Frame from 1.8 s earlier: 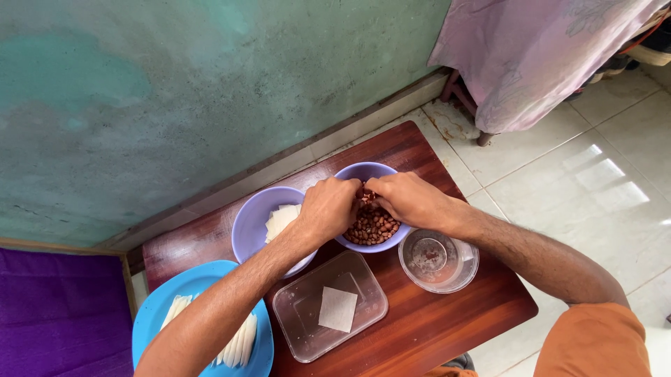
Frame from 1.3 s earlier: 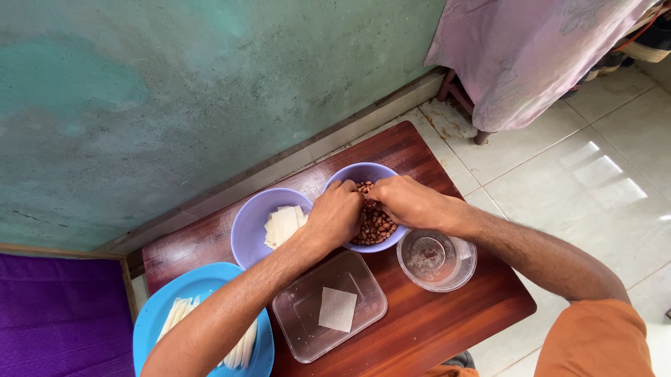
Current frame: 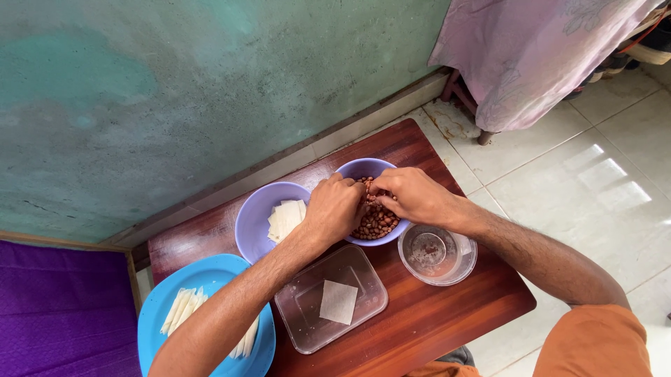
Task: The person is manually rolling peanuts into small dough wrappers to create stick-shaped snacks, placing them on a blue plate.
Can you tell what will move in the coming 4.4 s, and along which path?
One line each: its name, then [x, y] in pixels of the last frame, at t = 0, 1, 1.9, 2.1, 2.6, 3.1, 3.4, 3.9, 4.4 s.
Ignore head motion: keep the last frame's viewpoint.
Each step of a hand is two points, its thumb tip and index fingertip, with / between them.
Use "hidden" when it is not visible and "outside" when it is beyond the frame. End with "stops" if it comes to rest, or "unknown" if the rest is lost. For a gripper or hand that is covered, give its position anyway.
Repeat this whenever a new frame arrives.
pinch of reddish-brown peanuts: hidden [366, 195] [349, 273] [349, 299] hidden hidden hidden hidden hidden
left hand: [361, 204]/[356, 196] [363, 196]/[363, 196] [340, 279]/[334, 283] [339, 322]/[333, 318] [336, 332]/[333, 326] [330, 321]/[324, 317] [330, 316]/[328, 315] [332, 320]/[331, 318] [333, 321]/[332, 320]
right hand: [380, 201]/[377, 195] [368, 201]/[365, 199] [358, 276]/[350, 270] [359, 303]/[348, 295] [345, 319]/[340, 315] [343, 309]/[338, 305] [342, 312]/[337, 311] [342, 317]/[340, 316] [344, 322]/[343, 318]

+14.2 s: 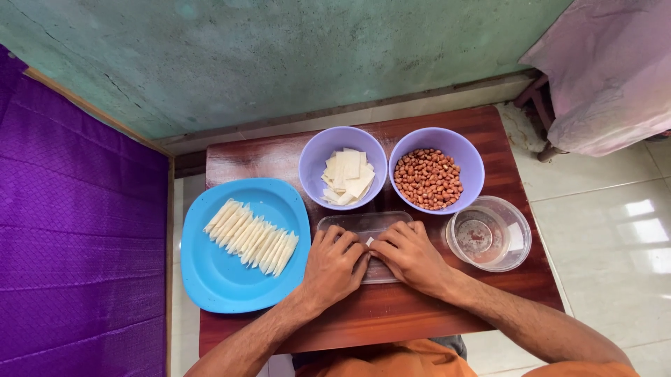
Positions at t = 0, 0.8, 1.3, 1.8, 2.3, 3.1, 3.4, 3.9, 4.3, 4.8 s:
square white dough wrapper: [370, 242] [371, 242] [371, 244] [371, 246] [374, 202] [386, 175] [397, 177] [421, 165] [424, 168] [415, 171]
left hand: [367, 252]/[364, 251] [366, 248]/[365, 247] [367, 245]/[366, 244] [368, 246]/[371, 241] [385, 219]/[371, 174] [394, 192]/[389, 187] [408, 195]/[405, 183] [424, 186]/[417, 172] [424, 188]/[422, 170] [423, 192]/[417, 171]
right hand: [373, 250]/[372, 246] [375, 248]/[373, 242] [376, 246]/[374, 241] [375, 252]/[373, 249] [389, 211]/[377, 216] [400, 205]/[406, 179] [420, 189]/[420, 181] [436, 180]/[438, 170] [439, 176]/[442, 173] [431, 179]/[429, 177]

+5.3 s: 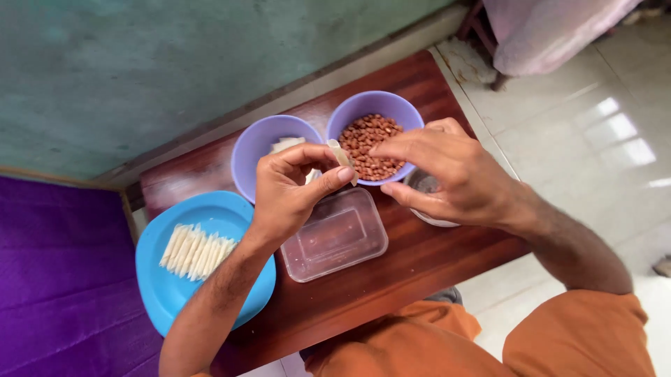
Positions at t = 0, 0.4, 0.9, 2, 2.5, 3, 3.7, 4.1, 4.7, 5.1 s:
square white dough wrapper: [344, 161] [395, 174] [410, 169] [410, 168] [407, 170] [405, 170] [402, 168] [399, 169] [353, 174] [299, 188]
left hand: [346, 177]/[342, 168] [402, 185]/[393, 168] [420, 182]/[410, 165] [420, 183]/[412, 163] [413, 181]/[397, 161] [410, 180]/[393, 160] [409, 181]/[391, 163] [404, 182]/[386, 165] [356, 187]/[338, 176] [311, 207]/[302, 172]
right hand: [389, 190]/[377, 154] [408, 229]/[421, 185] [413, 249]/[424, 199] [450, 176]/[441, 173] [436, 178]/[424, 171] [443, 174]/[430, 171] [431, 180]/[416, 177] [427, 182]/[411, 172] [390, 181]/[367, 173] [315, 226]/[307, 191]

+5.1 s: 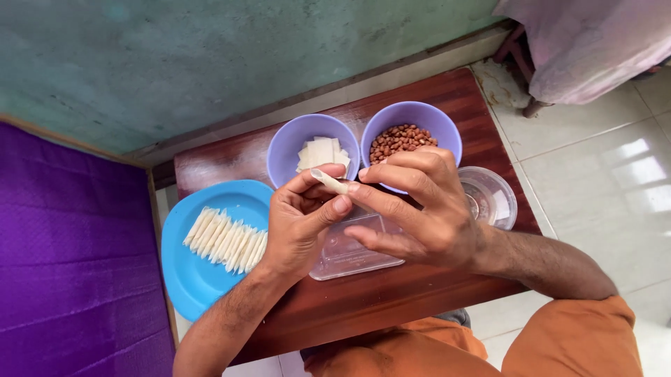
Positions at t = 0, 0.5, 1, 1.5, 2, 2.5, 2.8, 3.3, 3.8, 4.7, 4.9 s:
square white dough wrapper: [338, 186] [329, 207] [332, 215] [334, 216] [333, 215] [334, 217] [332, 217] [329, 214] [327, 213] [312, 203] [313, 200]
left hand: [345, 206]/[340, 171] [331, 221]/[316, 196] [329, 229]/[313, 206] [327, 230]/[311, 204] [333, 225]/[316, 206] [335, 227]/[318, 212] [333, 223]/[316, 207] [334, 227]/[316, 199] [331, 227]/[314, 202] [320, 222]/[294, 180] [316, 215]/[299, 181]
right hand: [349, 226]/[349, 190] [342, 210]/[338, 198] [347, 217]/[344, 209] [346, 227]/[347, 206] [347, 226]/[340, 211] [353, 223]/[343, 213] [348, 222]/[341, 211] [344, 217]/[337, 206] [347, 222]/[341, 209] [345, 232]/[328, 208] [346, 233]/[327, 207]

